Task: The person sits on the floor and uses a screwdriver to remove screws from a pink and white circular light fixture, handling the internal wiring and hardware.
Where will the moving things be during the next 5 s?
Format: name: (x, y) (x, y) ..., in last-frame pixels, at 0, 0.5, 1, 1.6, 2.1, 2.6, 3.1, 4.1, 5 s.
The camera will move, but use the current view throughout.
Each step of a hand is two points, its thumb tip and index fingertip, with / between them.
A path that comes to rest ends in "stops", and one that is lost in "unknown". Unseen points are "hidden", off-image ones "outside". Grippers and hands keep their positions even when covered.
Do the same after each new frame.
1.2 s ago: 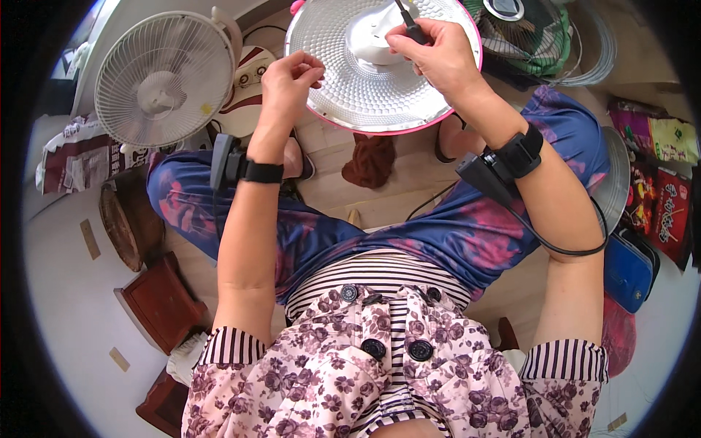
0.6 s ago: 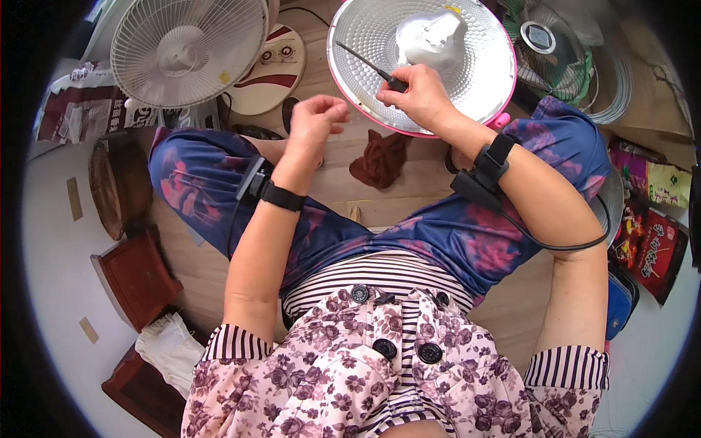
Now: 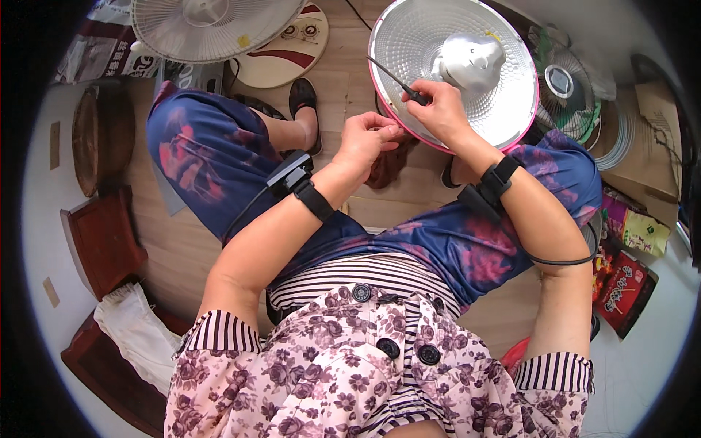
black-handled screwdriver: (406, 89) (405, 99) (403, 101) (410, 98) (411, 99) (417, 78) (408, 84) stops
left hand: (397, 123)/(396, 124) (401, 122)/(399, 121) (404, 121)/(403, 120) (408, 119)/(407, 120) (402, 113)/(400, 114) (391, 106)/(393, 106) stops
right hand: (411, 100)/(409, 96) (403, 113)/(414, 104) (405, 109)/(415, 106) (414, 105)/(426, 103) (410, 108)/(422, 105) (413, 95)/(415, 90) (406, 95)/(408, 89) (406, 97)/(409, 91) (408, 100)/(411, 94)

